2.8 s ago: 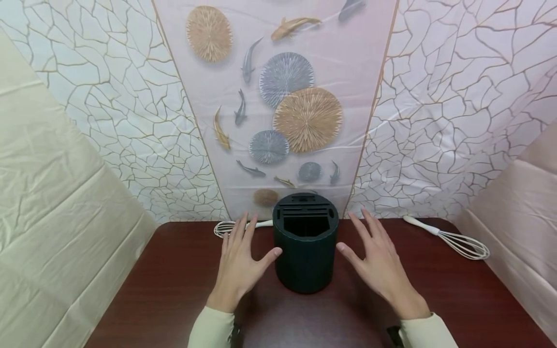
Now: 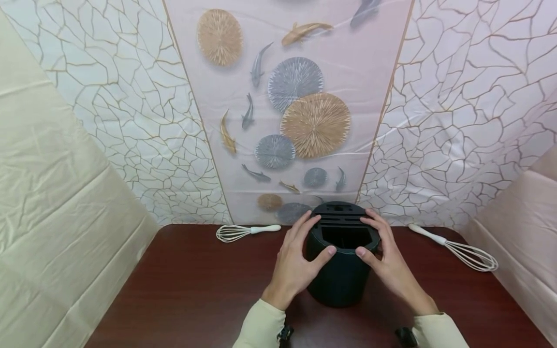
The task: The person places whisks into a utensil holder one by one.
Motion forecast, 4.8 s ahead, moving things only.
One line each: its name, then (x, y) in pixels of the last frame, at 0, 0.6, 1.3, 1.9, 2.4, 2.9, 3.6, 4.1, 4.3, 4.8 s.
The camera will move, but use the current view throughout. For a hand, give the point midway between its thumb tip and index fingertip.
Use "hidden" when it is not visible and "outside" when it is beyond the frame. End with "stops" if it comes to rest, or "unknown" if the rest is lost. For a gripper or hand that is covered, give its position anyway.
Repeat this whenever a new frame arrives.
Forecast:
white whisk: (245, 231) (245, 231) (245, 231) (245, 231) (245, 231) (246, 231) (247, 247) (247, 256) stops
left hand: (331, 230) (324, 229) (261, 231) (242, 235) (230, 238) (230, 229) (236, 228) (241, 224) (238, 228) (241, 250)

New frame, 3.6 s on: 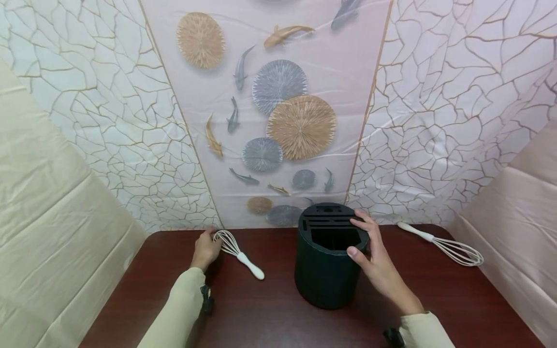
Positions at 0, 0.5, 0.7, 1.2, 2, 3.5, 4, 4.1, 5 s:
white whisk: (236, 251) (236, 260) (234, 261) (234, 260) (235, 260) (252, 232) (257, 222) (258, 221) (262, 210)
left hand: (226, 232) (231, 228) (227, 232) (231, 255) (249, 266) (260, 243) (265, 235) (266, 234) (271, 220)

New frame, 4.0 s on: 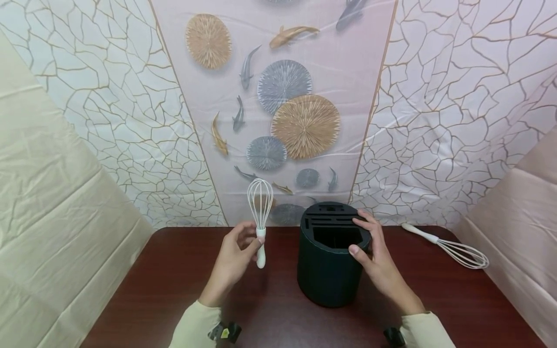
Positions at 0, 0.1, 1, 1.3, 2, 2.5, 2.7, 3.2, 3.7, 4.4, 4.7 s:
white whisk: (260, 219) (261, 219) (265, 207) (269, 203) (274, 194) (279, 187) (285, 186) (301, 184) (307, 195) (312, 208) (313, 210)
left hand: (268, 232) (269, 231) (274, 217) (277, 213) (282, 205) (291, 196) (298, 195) (312, 194) (318, 199) (325, 216) (324, 215)

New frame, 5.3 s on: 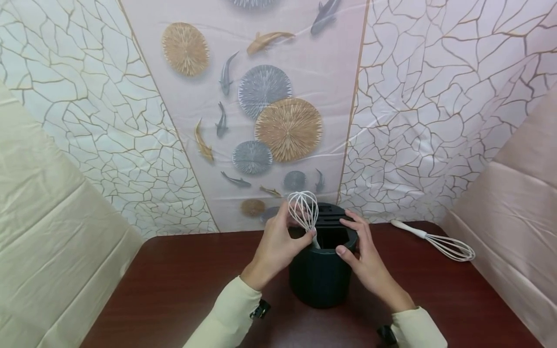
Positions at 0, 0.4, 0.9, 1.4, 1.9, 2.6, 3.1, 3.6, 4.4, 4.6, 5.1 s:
dark green utensil holder: (322, 257) (321, 258) (322, 258) (320, 258) (320, 258) (321, 257) (320, 257) (320, 256) (309, 254) (302, 253) (287, 251)
white whisk: (306, 218) (306, 216) (304, 217) (309, 228) (314, 233) (315, 233) (316, 233) (317, 233) (305, 232) (296, 231) (278, 227)
left hand: (314, 218) (309, 208) (311, 211) (319, 223) (323, 229) (327, 230) (315, 228) (315, 232) (303, 231) (296, 230) (278, 227)
right hand: (343, 230) (343, 231) (344, 230) (343, 230) (343, 230) (342, 231) (342, 230) (342, 229) (329, 228) (321, 227) (302, 224)

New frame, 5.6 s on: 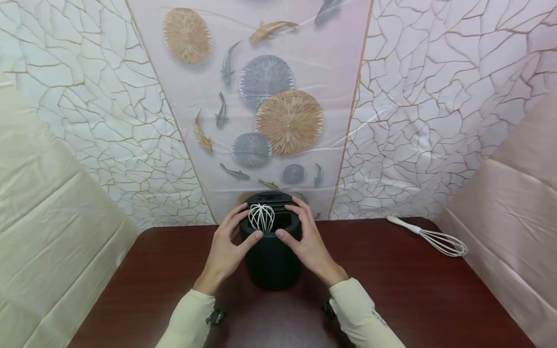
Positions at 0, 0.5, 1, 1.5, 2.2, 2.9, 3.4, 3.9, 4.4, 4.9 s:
white whisk: (427, 234) (427, 234) (427, 234) (427, 234) (416, 229) (422, 233) (414, 233) (388, 237) (367, 242) (361, 245)
right hand: (286, 216) (285, 217) (308, 218) (362, 215) (419, 221) (430, 236) (422, 233) (397, 234) (375, 238) (367, 239)

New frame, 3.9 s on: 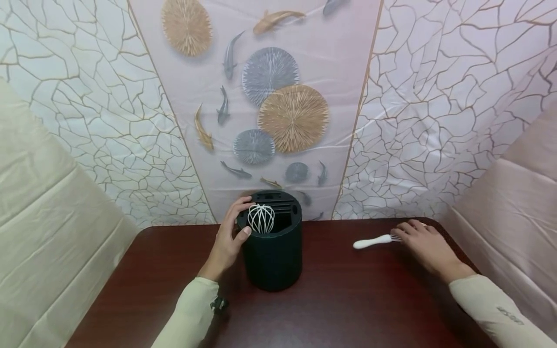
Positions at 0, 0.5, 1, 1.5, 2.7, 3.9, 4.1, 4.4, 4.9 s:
white whisk: (394, 238) (372, 243) (366, 246) (367, 247) (369, 249) (366, 246) (363, 244) (358, 240) (344, 231)
right hand: (403, 235) (381, 239) (371, 240) (373, 242) (378, 241) (370, 243) (367, 242) (358, 240) (347, 234)

